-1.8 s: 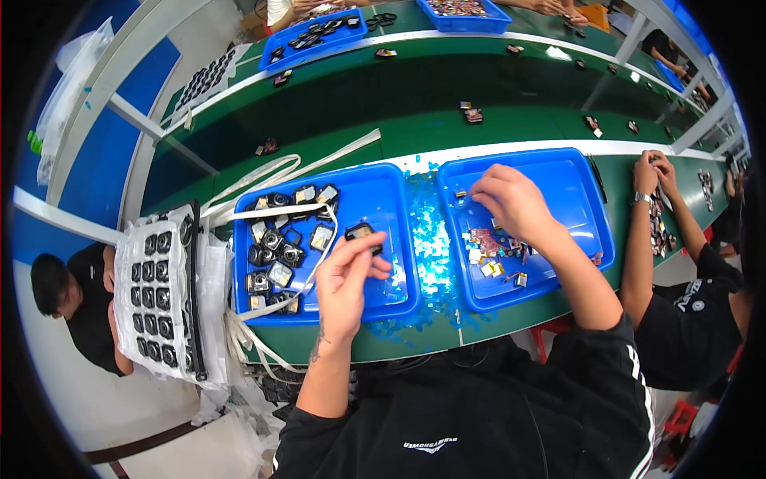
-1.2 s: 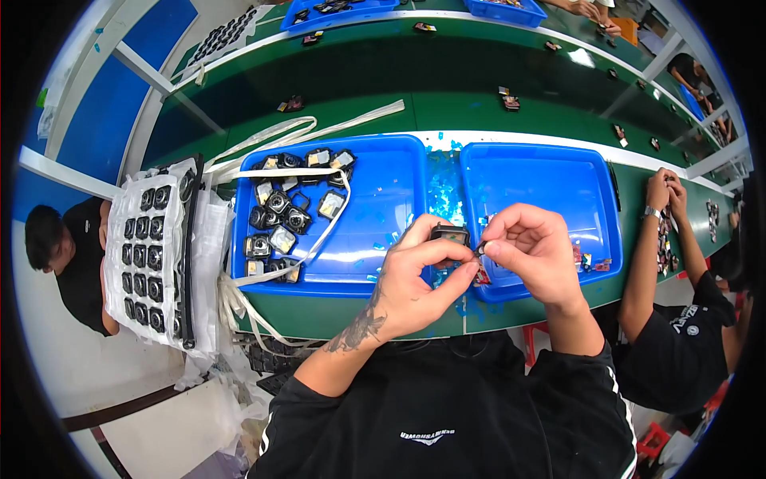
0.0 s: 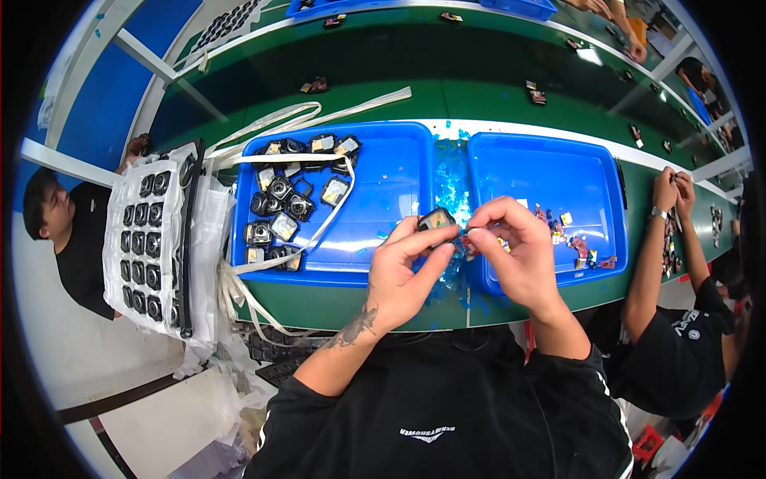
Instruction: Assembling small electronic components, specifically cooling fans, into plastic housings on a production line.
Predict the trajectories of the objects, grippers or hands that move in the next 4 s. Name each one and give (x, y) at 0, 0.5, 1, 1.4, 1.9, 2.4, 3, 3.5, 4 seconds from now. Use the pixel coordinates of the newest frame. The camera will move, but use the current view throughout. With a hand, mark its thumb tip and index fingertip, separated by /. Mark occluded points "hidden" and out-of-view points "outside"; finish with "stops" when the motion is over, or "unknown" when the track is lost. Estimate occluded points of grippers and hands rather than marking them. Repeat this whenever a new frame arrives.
black plastic housing: (437, 223) (447, 225) (449, 232) (442, 223) (441, 240) (446, 240) (448, 241) (443, 237) (441, 237)
red circuit board with wired battery: (467, 245) (466, 245) (465, 245) (465, 244) (463, 261) (459, 252) (461, 250) (454, 249) (448, 246)
left hand: (448, 251)/(453, 230) (443, 250)/(441, 203) (443, 259)/(443, 213) (437, 246)/(418, 202) (443, 265)/(448, 245) (443, 266)/(449, 237) (445, 268)/(441, 227) (441, 263)/(439, 228) (439, 255)/(427, 209)
right hand: (468, 235)/(469, 228) (454, 239)/(454, 228) (452, 243)/(466, 238) (471, 232)/(481, 212) (469, 252)/(468, 246) (459, 259)/(472, 236) (461, 257)/(483, 253) (456, 254)/(478, 248) (446, 249)/(458, 224)

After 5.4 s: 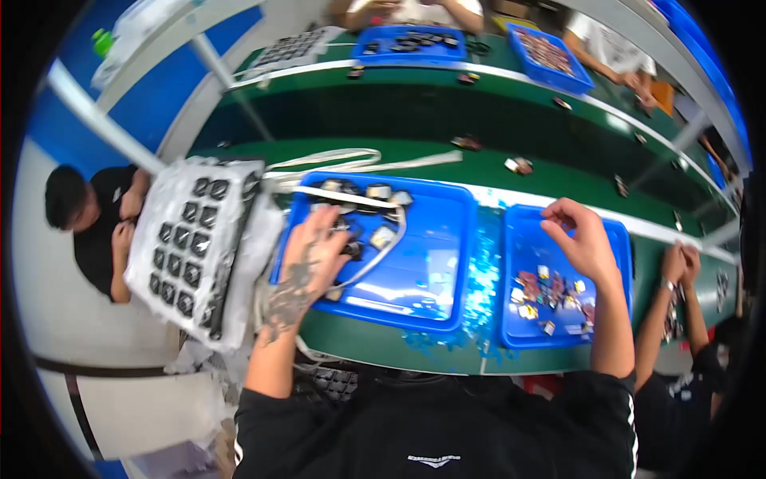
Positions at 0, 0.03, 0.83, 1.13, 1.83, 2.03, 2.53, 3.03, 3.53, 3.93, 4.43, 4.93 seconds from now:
black plastic housing: (348, 248) (346, 250) (468, 322) (485, 305) (468, 293) (481, 288) (475, 306) (459, 304) (434, 290) (438, 281) (463, 293) (466, 293)
red circuit board with wired battery: hidden hidden hidden hidden hidden (566, 324) (489, 326) (475, 319) (457, 297) (483, 297) hidden hidden
left hand: (340, 261)/(341, 238) (339, 261)/(338, 240) (461, 328)/(465, 318) (472, 331)/(467, 280) (480, 310)/(489, 289) (506, 323)/(508, 295) (496, 333)/(492, 325) (480, 328)/(478, 320) (459, 310)/(462, 304) (450, 299)/(457, 273) (458, 314)/(465, 277) (460, 314)/(464, 277)
right hand: (542, 222)/(545, 216) (546, 225)/(548, 219) (480, 317)/(471, 304) (482, 319)/(483, 301) (617, 307)/(619, 309) (579, 310)/(580, 309) (511, 320)/(517, 313) (494, 314)/(500, 311) (496, 295)/(491, 288) (508, 308)/(511, 298) (473, 308)/(475, 301) (471, 305)/(473, 298)

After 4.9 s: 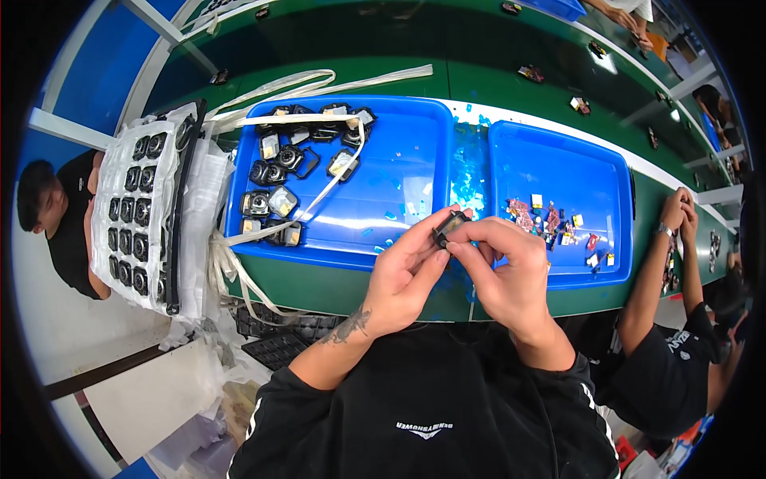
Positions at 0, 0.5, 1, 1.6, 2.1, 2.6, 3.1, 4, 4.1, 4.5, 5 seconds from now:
black plastic housing: (451, 229) (450, 239) (440, 221) (439, 225) (441, 242) (451, 240) (489, 183) (523, 87) stops
black plastic housing: (342, 165) (342, 165) (342, 165) (342, 165) (342, 165) (342, 165) (342, 165) (342, 165) (345, 168) (356, 180) (345, 164)
red circuit board with wired battery: hidden hidden (456, 252) (455, 254) (460, 254) (455, 251) (488, 194) (519, 85) stops
long white strap: (360, 121) (360, 121) (360, 121) (360, 121) (360, 121) (360, 121) (360, 121) (367, 123) (366, 122) (363, 150) (379, 152)
left hand: (445, 254)/(449, 208) (446, 264)/(457, 215) (437, 241)/(424, 190) (443, 259)/(454, 235) (444, 266)/(450, 253) (446, 263)/(458, 230) (395, 233)/(386, 183) (309, 209)/(296, 184) (311, 215)/(297, 193) (321, 234)/(316, 229) (330, 249)/(321, 246)
right hand: (458, 243)/(461, 235) (461, 253)/(472, 255) (485, 250)/(489, 230) (475, 251)/(469, 237) (458, 259)/(466, 241) (460, 255)/(476, 241) (492, 193)/(487, 161) (380, 144)/(372, 134) (360, 161)/(356, 150) (354, 190)/(352, 166) (348, 159)/(352, 157)

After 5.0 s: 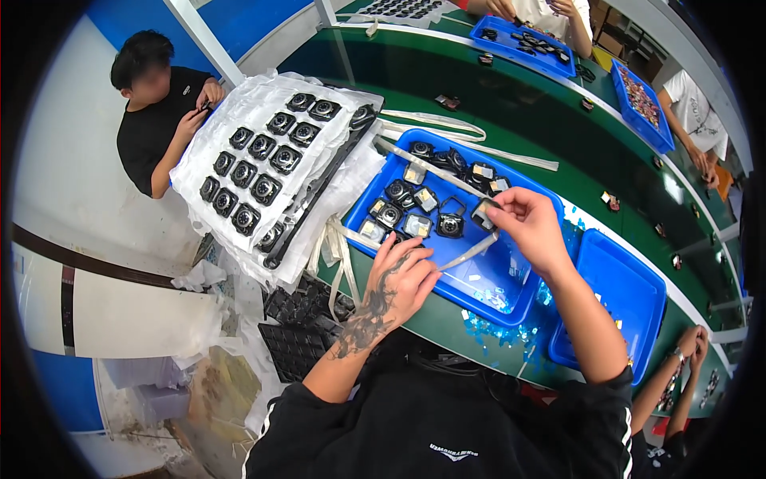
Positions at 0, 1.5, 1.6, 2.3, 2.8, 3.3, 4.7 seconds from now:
black plastic housing: (486, 214) (522, 307) (522, 308) (536, 319) (531, 314) (530, 313) (548, 293)
red circuit board with wired battery: hidden (623, 356) (625, 355) (556, 344) (547, 334) (548, 327) (546, 309)
long white strap: (502, 216) (487, 138) stops
left hand: (436, 275)/(431, 270) (524, 314)/(533, 300) (523, 315)/(533, 302) (545, 347)/(547, 337) (539, 336)/(543, 328) (541, 335)/(542, 327) (537, 310)/(551, 271)
right hand: (490, 212)/(491, 211) (616, 368)/(620, 361) (617, 368)/(622, 360) (569, 335)/(573, 326) (555, 331)/(561, 328) (553, 323)/(562, 322) (552, 308)/(557, 300)

